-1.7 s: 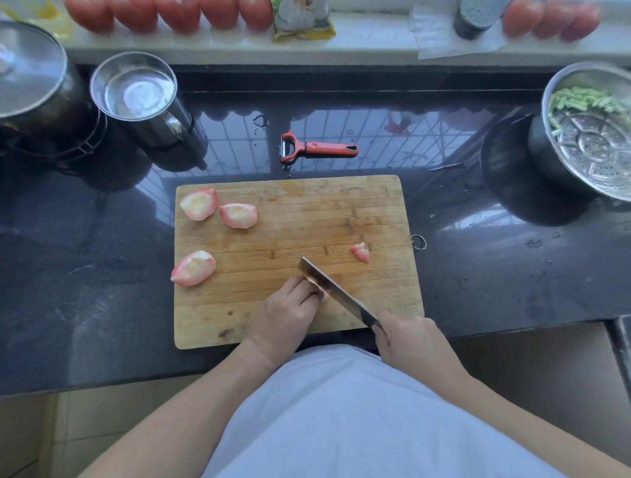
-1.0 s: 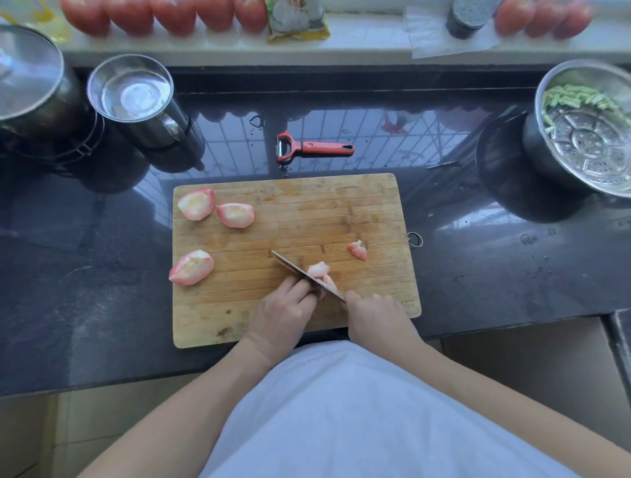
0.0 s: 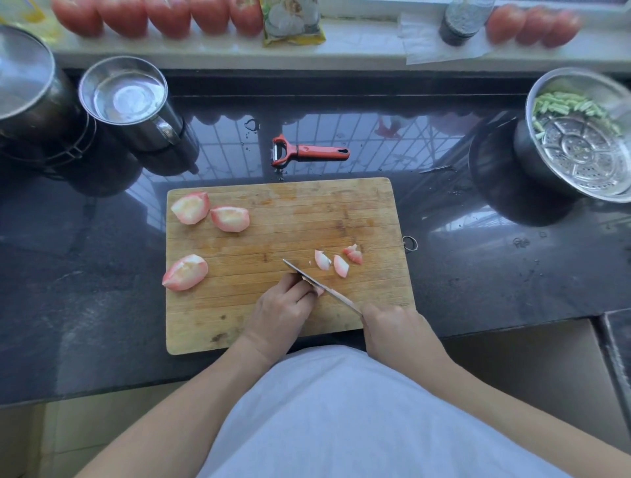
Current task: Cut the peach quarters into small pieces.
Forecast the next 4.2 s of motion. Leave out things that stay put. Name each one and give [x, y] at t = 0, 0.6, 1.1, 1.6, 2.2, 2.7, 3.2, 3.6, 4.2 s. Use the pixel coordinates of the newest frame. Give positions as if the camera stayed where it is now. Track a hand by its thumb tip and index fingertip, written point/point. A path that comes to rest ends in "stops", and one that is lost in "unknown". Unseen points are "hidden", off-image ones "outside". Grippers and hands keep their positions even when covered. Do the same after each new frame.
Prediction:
steel cleaver with wooden handle: [329, 291] [335, 279] [327, 287] [329, 292] [319, 277] [325, 295] [313, 288] [323, 288] [333, 300]
left hand: [309, 287]/[318, 288] [301, 294]/[303, 290] [303, 289]/[297, 292] [305, 280]/[297, 292] [304, 287]/[298, 292] [306, 286]/[297, 294] [310, 284]/[303, 286] [302, 286]/[297, 293] [310, 288]/[298, 295]
right hand: [373, 323]/[372, 325] [363, 307]/[367, 314] [354, 320]/[360, 323] [367, 323]/[373, 330] [354, 309]/[358, 317] [366, 326]/[367, 327] [354, 321]/[353, 318] [355, 319]/[363, 323] [369, 329]/[375, 331]

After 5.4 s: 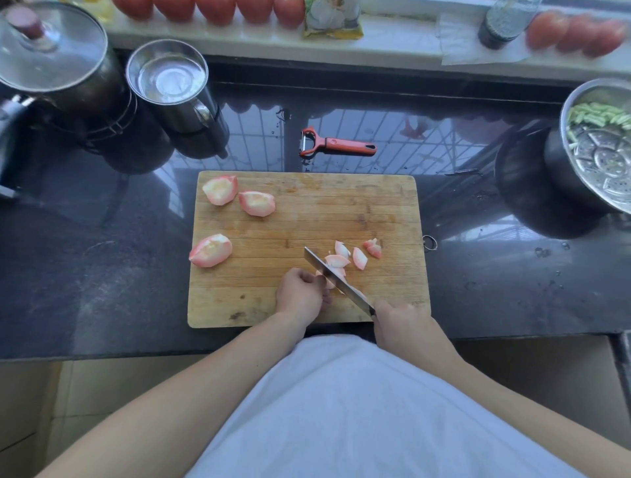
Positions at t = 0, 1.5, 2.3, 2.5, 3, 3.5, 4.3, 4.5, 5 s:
steel cleaver with wooden handle: [342, 284] [346, 289] [343, 285] [345, 289] [343, 290] [337, 276] [343, 288] [343, 288] [323, 253]
right hand: [376, 316]/[381, 320] [380, 325]/[383, 327] [377, 321]/[375, 317] [375, 323]/[378, 324] [377, 322]/[378, 326] [363, 308]/[366, 310] [374, 319]/[378, 324] [374, 320]/[376, 324] [348, 282]/[346, 271]

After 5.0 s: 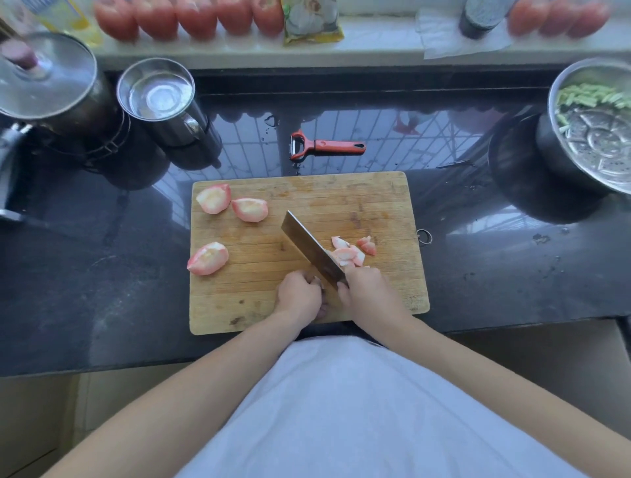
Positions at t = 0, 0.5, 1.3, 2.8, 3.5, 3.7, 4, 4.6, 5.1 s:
steel cleaver with wooden handle: [317, 253] [364, 254] [356, 268] [360, 282] [356, 310] [341, 324] [359, 278] [378, 231] [390, 265]
bunch of small peach pieces: [351, 253] [362, 257] [357, 259] [352, 254] [352, 254] [352, 254] [351, 255] [364, 217] [369, 221]
left hand: [312, 279]/[318, 287] [268, 242]/[276, 245] [357, 290]/[360, 275] [336, 265]/[330, 235] [250, 234]/[260, 239] [241, 283]/[252, 280] [230, 293]/[241, 290] [229, 280]/[238, 276] [364, 283]/[375, 283]
right hand: [342, 280]/[340, 270] [419, 272]/[409, 271] [410, 300]/[399, 288] [420, 308]/[409, 306] [408, 322]/[406, 328] [394, 342]/[387, 338] [398, 301]/[401, 303] [403, 259]/[401, 260] [445, 301]/[429, 287]

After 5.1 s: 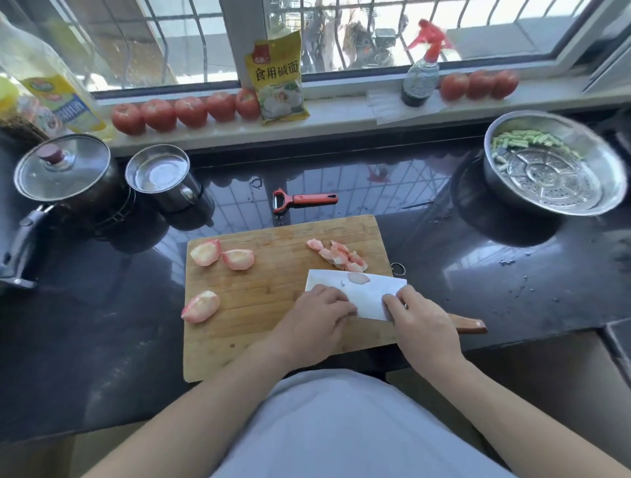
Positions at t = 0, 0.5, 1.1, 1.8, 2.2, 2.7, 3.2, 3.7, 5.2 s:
steel cleaver with wooden handle: [365, 296] [361, 296] [319, 297] [337, 291] [329, 291] [314, 295] [320, 303] [315, 303] [320, 303]
peach quarter: [201, 306] [201, 306] [201, 306] [278, 298] [290, 294] [291, 291] [291, 289] [292, 288] [296, 295]
left hand: [340, 314]/[351, 313] [320, 260]/[340, 248] [185, 309]/[179, 302] [279, 317]/[277, 306] [302, 310]/[302, 303] [293, 312]/[295, 295] [295, 307]/[295, 298] [293, 306]/[295, 299] [300, 312]/[304, 302]
right hand: [418, 325]/[401, 313] [417, 331]/[402, 318] [356, 325]/[339, 312] [359, 322]/[353, 332] [357, 309]/[371, 327] [343, 316]/[349, 330] [351, 330]/[355, 334] [349, 342]/[346, 338] [347, 325]/[354, 337]

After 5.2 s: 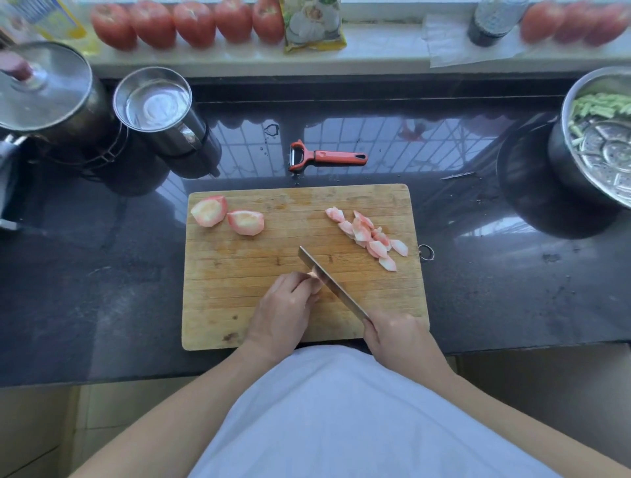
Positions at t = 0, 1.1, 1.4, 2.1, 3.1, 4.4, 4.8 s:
steel cleaver with wooden handle: [336, 288] [334, 287] [325, 280] [338, 292] [335, 291] [318, 281] [333, 292]
right hand: [365, 317]/[370, 330] [364, 318]/[374, 332] [358, 310]/[360, 320] [366, 322]/[373, 336] [364, 320]/[372, 336] [354, 312]/[356, 324] [364, 322]/[370, 336]

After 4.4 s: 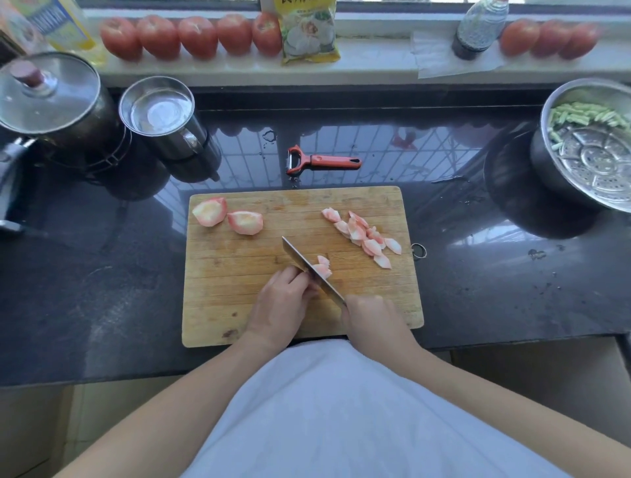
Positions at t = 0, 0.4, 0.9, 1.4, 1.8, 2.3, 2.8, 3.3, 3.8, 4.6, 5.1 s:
steel cleaver with wooden handle: [317, 276] [330, 286] [336, 294] [331, 285] [335, 293] [324, 273] [329, 290] [329, 291] [330, 291] [328, 278] [331, 278]
left hand: [311, 290]/[318, 275] [310, 286]/[313, 278] [309, 288]/[313, 278] [306, 291]/[310, 286] stops
right hand: [351, 306]/[353, 317] [361, 314]/[367, 328] [369, 322]/[374, 333] [360, 316]/[368, 332] [370, 323]/[377, 335] [350, 304]/[359, 320] [362, 317]/[369, 331] [359, 319]/[365, 334] [359, 319]/[366, 332] [355, 303]/[360, 317] [360, 308]/[371, 327]

